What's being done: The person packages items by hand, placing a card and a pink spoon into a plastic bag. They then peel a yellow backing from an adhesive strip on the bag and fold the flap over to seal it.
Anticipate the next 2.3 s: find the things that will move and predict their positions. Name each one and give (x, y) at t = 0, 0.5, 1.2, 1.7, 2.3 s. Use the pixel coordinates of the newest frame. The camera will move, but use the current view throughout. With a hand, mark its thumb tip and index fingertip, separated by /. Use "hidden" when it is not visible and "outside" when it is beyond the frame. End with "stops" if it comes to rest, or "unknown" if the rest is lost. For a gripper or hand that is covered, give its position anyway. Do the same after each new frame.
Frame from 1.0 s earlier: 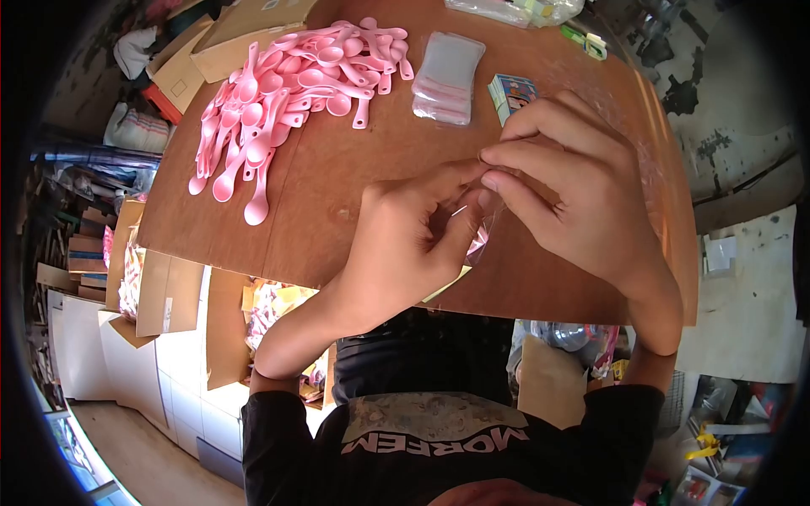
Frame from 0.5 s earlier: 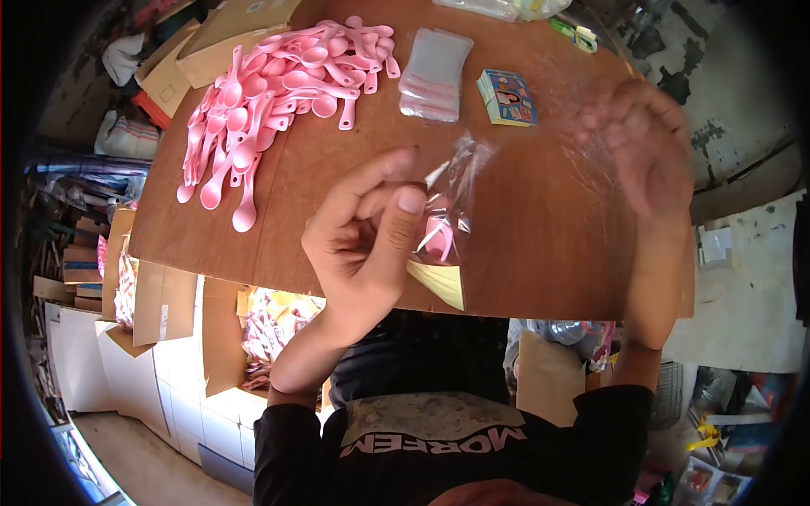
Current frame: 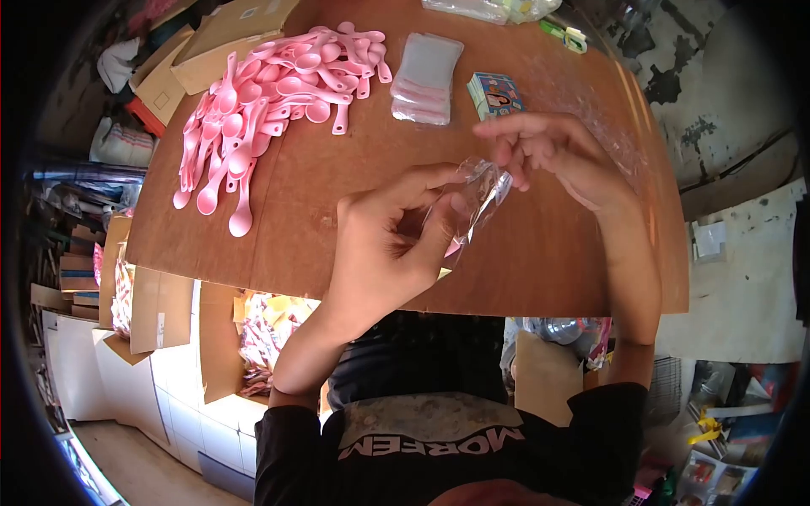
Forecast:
clear plastic bag with pink spoon and yellow-backed card: (466, 218) (426, 204) (447, 204) (475, 178) (450, 205)
left hand: (449, 198)/(458, 176) (403, 171)/(402, 144) (435, 165)/(440, 156) (476, 203)/(427, 106) (451, 230)/(434, 169)
right hand: (522, 146)/(495, 143) (601, 90)/(587, 77) (558, 118)/(558, 98) (503, 150)/(499, 143) (477, 191)/(467, 181)

